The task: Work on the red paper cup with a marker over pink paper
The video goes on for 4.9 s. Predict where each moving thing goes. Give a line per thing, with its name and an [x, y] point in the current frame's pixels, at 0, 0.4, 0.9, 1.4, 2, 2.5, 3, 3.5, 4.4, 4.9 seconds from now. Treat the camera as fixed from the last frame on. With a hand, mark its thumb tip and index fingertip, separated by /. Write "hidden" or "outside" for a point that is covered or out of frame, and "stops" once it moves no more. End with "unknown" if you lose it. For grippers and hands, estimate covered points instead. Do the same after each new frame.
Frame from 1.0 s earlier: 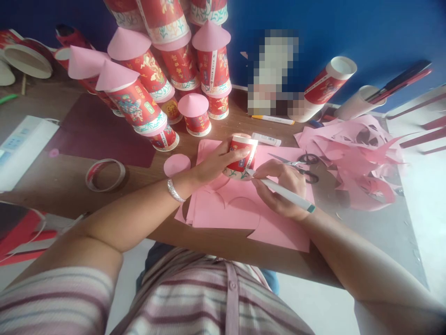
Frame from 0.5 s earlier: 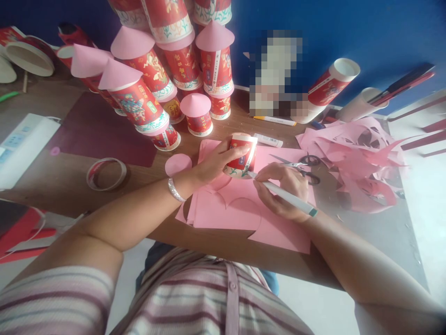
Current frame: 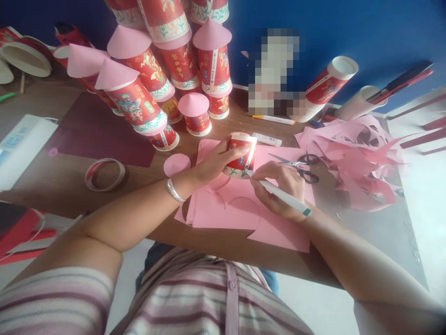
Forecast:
white marker with green end: [280, 194] [279, 192] [279, 192] [280, 192] [287, 194] [285, 192] [284, 194] [271, 194] [283, 189] [281, 191]
left hand: [254, 148]/[248, 141] [254, 149]/[248, 140] [253, 146]/[250, 141] [251, 146]/[248, 141] [248, 140]/[242, 147] [242, 141]/[244, 142] [239, 139]/[248, 140] [244, 140]/[246, 143] [246, 148]/[247, 148] [247, 148]/[249, 141]
right hand: [252, 177]/[252, 183] [251, 176]/[250, 181] [254, 176]/[252, 182] [254, 176]/[252, 183] [257, 177]/[256, 184] [257, 176]/[256, 182] [255, 179]/[252, 184] [246, 185]/[242, 184] [253, 175]/[257, 179] [252, 178]/[256, 183]

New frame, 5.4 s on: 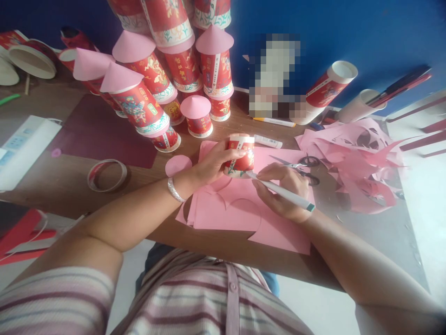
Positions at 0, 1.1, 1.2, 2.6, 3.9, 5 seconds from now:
white marker with green end: [282, 191] [281, 188] [282, 188] [282, 192] [290, 186] [288, 186]
right hand: [252, 179]/[256, 184] [252, 177]/[255, 179] [253, 176]/[256, 179] [255, 178]/[256, 186] [259, 173]/[263, 176] [259, 173]/[262, 176]

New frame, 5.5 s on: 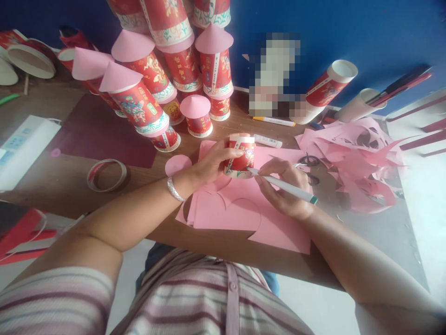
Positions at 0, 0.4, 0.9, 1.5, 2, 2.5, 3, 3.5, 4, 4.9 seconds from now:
left hand: [243, 151]/[249, 137] [244, 153]/[249, 138] [245, 152]/[252, 141] [244, 153]/[250, 139] [244, 152]/[251, 139] [245, 152]/[251, 140] [245, 150]/[250, 142] [243, 150]/[251, 143] [245, 150]/[249, 148] [243, 150]/[249, 143]

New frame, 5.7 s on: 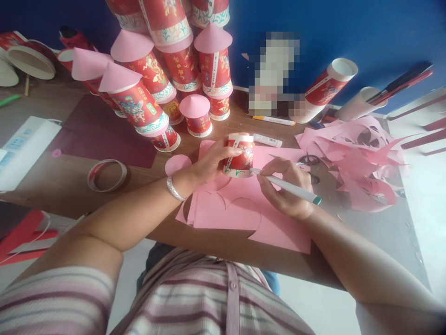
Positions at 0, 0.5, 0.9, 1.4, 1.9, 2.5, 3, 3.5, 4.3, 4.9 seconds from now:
white marker with green end: [288, 186] [286, 187] [285, 185] [287, 188] [282, 186] [284, 188] [282, 186] [288, 188] [278, 194] [280, 190]
left hand: [244, 149]/[249, 144] [245, 149]/[249, 148] [244, 149]/[249, 148] [243, 148]/[250, 142] [245, 149]/[249, 151] [244, 149]/[250, 145] [244, 150]/[249, 148] [239, 146]/[245, 150] [242, 150]/[242, 154] [242, 145]/[243, 150]
right hand: [259, 174]/[261, 179] [259, 174]/[261, 178] [259, 174]/[259, 177] [259, 176]/[261, 180] [257, 174]/[259, 179] [257, 176]/[259, 182] [256, 176]/[256, 181] [259, 178]/[261, 183] [250, 186]/[251, 191] [254, 178]/[253, 180]

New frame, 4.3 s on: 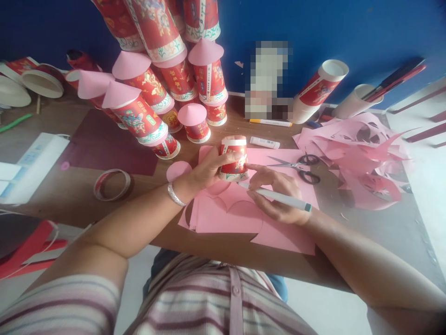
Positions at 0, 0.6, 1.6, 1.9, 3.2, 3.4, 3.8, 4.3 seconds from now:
white marker with green end: [276, 195] [278, 192] [284, 189] [281, 189] [286, 184] stops
left hand: [239, 154]/[240, 158] [239, 149]/[241, 153] [243, 151]/[245, 152] [242, 152]/[245, 153] [242, 154]/[243, 155] [242, 154]/[244, 154] [245, 154]/[247, 151] [242, 154]/[248, 149]
right hand: [248, 189]/[250, 194] [252, 181]/[251, 183] [255, 178]/[258, 183] [254, 180]/[257, 185] [256, 176]/[260, 179] stops

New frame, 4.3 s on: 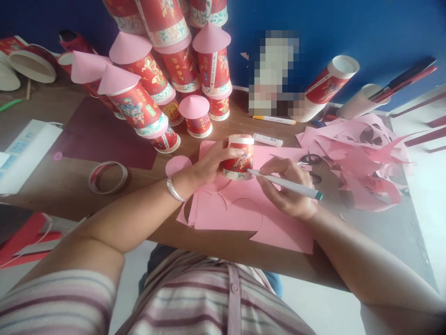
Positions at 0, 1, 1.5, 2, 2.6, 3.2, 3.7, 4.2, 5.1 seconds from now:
left hand: [245, 150]/[251, 145] [246, 150]/[246, 150] [245, 150]/[249, 146] [245, 149]/[249, 144] [246, 149]/[243, 153] [246, 149]/[246, 151] [245, 148]/[246, 148] [246, 148]/[244, 152] [246, 149]/[249, 150]

